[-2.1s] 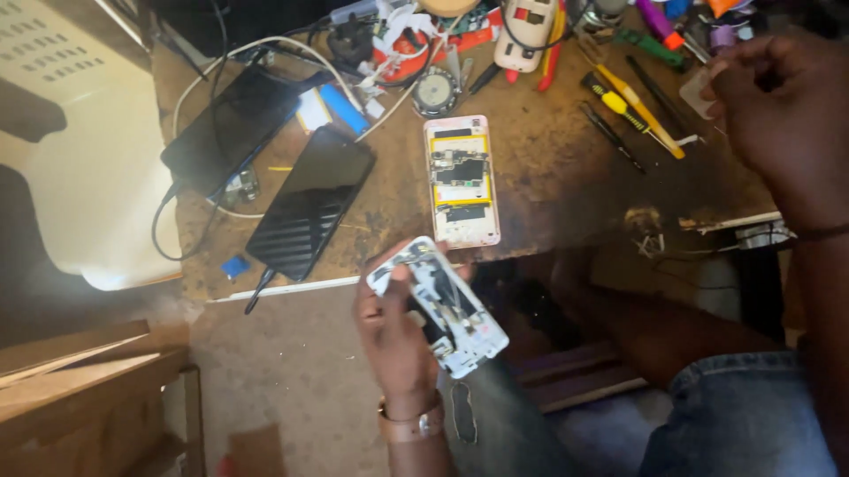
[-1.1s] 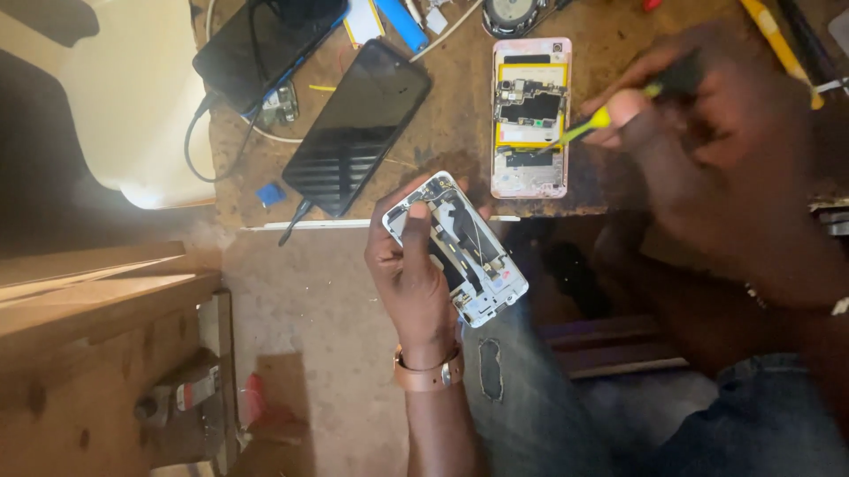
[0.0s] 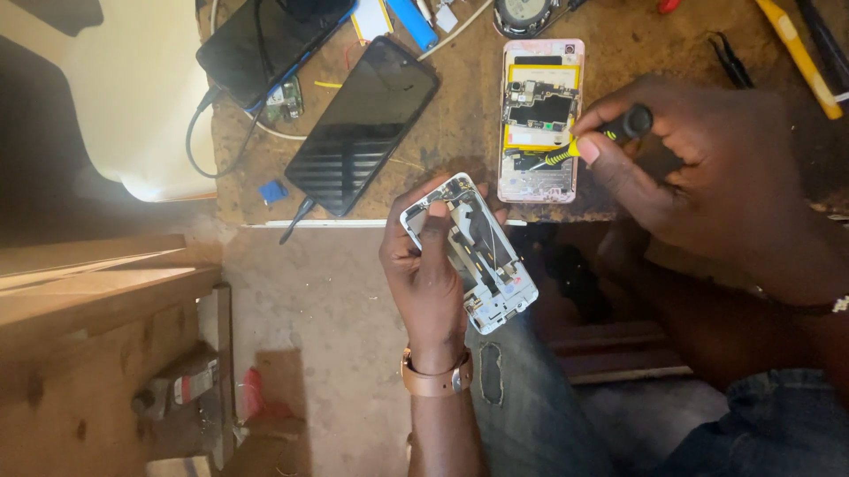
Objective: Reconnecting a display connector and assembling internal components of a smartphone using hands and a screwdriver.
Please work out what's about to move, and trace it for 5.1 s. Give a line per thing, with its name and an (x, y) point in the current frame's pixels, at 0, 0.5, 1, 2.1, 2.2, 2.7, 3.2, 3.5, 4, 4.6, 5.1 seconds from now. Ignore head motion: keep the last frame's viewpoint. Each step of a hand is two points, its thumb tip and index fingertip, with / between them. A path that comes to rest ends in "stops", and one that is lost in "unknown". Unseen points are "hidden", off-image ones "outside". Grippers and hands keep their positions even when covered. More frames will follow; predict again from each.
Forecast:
white smartphone frame with display: (470, 253) (468, 253) (495, 258) (499, 263) (499, 263) (500, 263) (498, 262) (496, 259) (496, 259) (490, 254) (466, 247)
yellow and black screwdriver: (586, 144) (577, 150) (682, 101) (593, 157) (593, 157) (592, 157) (592, 162) (588, 177) (586, 182) (576, 223) (545, 273)
left hand: (440, 203)/(449, 188) (437, 205)/(447, 187) (477, 219)/(491, 191) (493, 225)/(508, 195) (493, 225)/(508, 195) (495, 223)/(508, 196) (491, 221)/(506, 191) (488, 219)/(501, 188) (488, 219)/(504, 191) (480, 214)/(492, 183) (456, 214)/(466, 182)
right hand: (581, 136)/(583, 126) (573, 139)/(572, 137) (721, 73)/(684, 80) (630, 132)/(606, 131) (631, 132)/(609, 130) (629, 127)/(603, 129) (632, 145)/(612, 135) (631, 172)/(617, 151) (627, 180)/(610, 154) (603, 240)/(580, 208) (566, 295)/(556, 248)

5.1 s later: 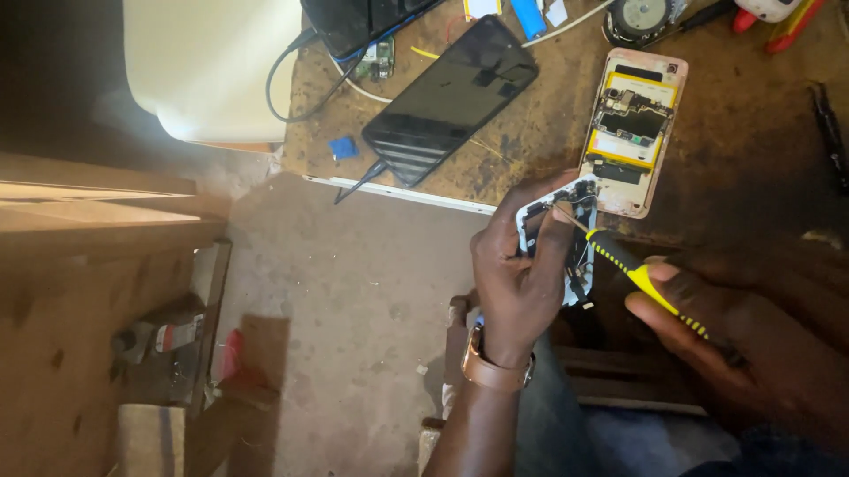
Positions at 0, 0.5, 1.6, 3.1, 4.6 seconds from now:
yellow and black screwdriver: (646, 280) (660, 278) (667, 262) stops
left hand: (562, 206)/(571, 177) (557, 209)/(565, 178) (548, 209)/(549, 178) stops
right hand: (645, 308)/(651, 258) (656, 291)/(643, 241) (659, 277)/(651, 243) (658, 272)/(656, 219) (647, 276)/(648, 225)

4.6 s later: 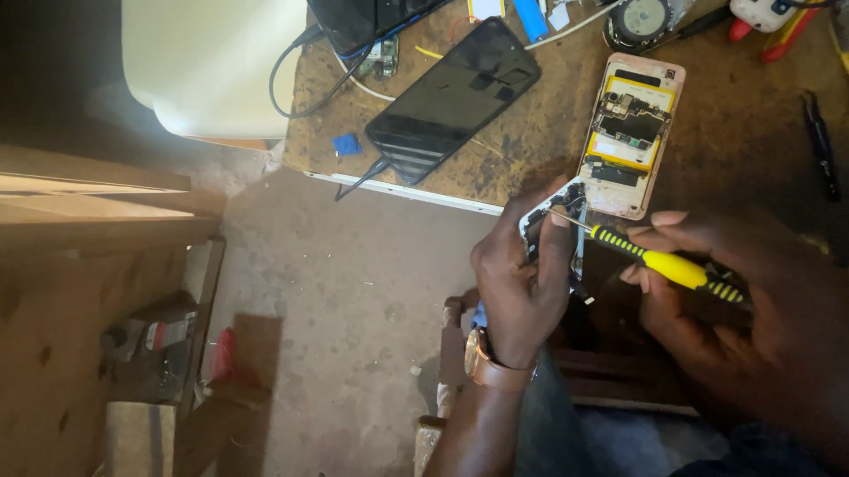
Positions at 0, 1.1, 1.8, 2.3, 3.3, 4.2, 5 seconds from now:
white smartphone frame with display: (557, 238) (569, 261) (561, 258) (561, 258) (559, 253) (556, 246) (558, 243)
yellow and black screwdriver: (670, 266) (687, 305) (678, 311) (676, 315) (675, 313) (683, 273) (687, 265)
left hand: (556, 215)/(559, 183) (569, 218)/(574, 193) (561, 222)/(571, 196) (562, 224)/(575, 195) (561, 221)/(570, 194) (557, 215)/(564, 187) (561, 214)/(565, 186)
right hand: (647, 280)/(649, 230) (672, 325)/(653, 274) (674, 327)/(649, 288) (671, 327)/(643, 286) (670, 323)/(643, 285) (656, 281)/(659, 219) (665, 271)/(681, 219)

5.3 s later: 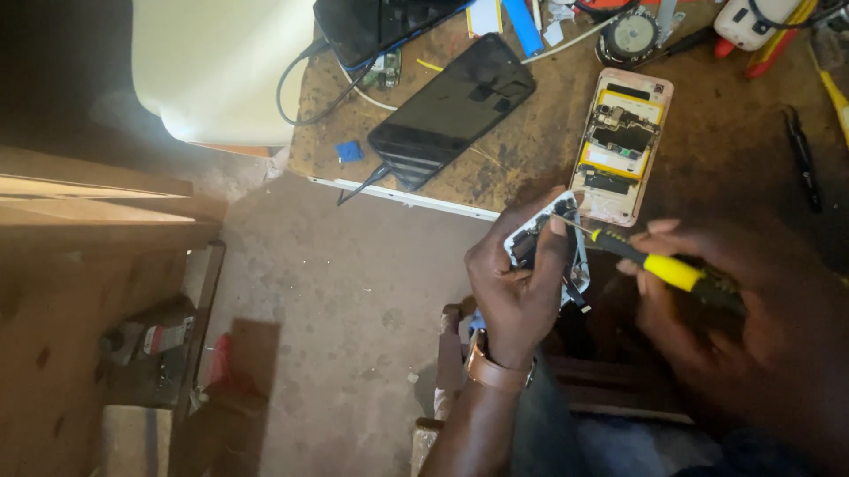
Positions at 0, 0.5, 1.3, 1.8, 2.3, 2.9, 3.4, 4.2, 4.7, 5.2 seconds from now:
white smartphone frame with display: (553, 249) (555, 251) (553, 262) (556, 260) (554, 260) (551, 252) (624, 191) (637, 178) (644, 178) (637, 189)
yellow and black screwdriver: (667, 270) (669, 272) (807, 137) (761, 141) stops
left hand: (553, 220)/(556, 192) (556, 222)/(563, 195) (528, 224)/(539, 198) (530, 229)/(544, 195) (521, 228)/(540, 190) (517, 217)/(534, 178) (538, 211)/(528, 162) (650, 267)/(627, 213) (649, 267)/(626, 207) (648, 256)/(630, 195)
right hand: (640, 284)/(648, 229) (635, 294)/(652, 225) (788, 157)/(792, 127) (749, 145)/(767, 119) (626, 277)/(597, 245) (599, 328)/(572, 270) (719, 185)/(702, 145) (760, 169)/(743, 83) (717, 185)/(684, 132) (698, 193)/(678, 134)

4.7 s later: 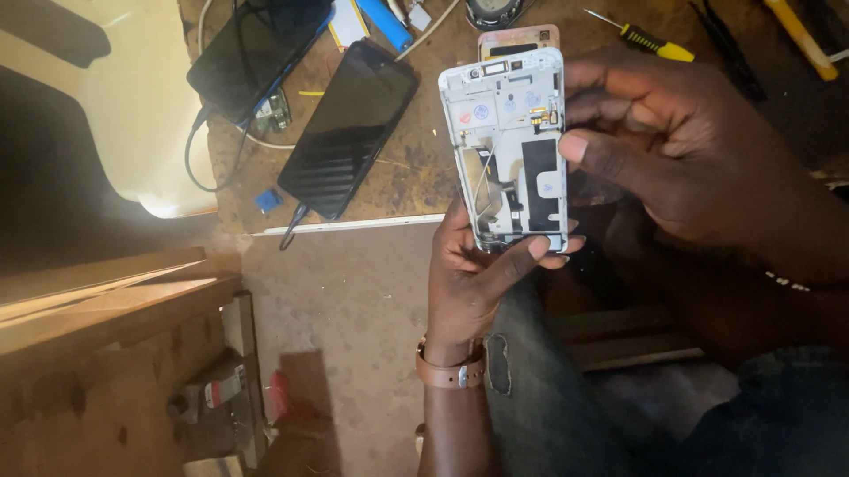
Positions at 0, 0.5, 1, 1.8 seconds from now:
white smartphone frame with display: (507, 152) (505, 165) (495, 170) (513, 177)
left hand: (545, 241)/(522, 178) (527, 235)/(516, 167) (513, 220)/(505, 177) (487, 231)/(518, 177)
right hand: (560, 146)/(519, 97) (557, 155)/(524, 96) (517, 232)/(516, 93) (510, 183)/(500, 130)

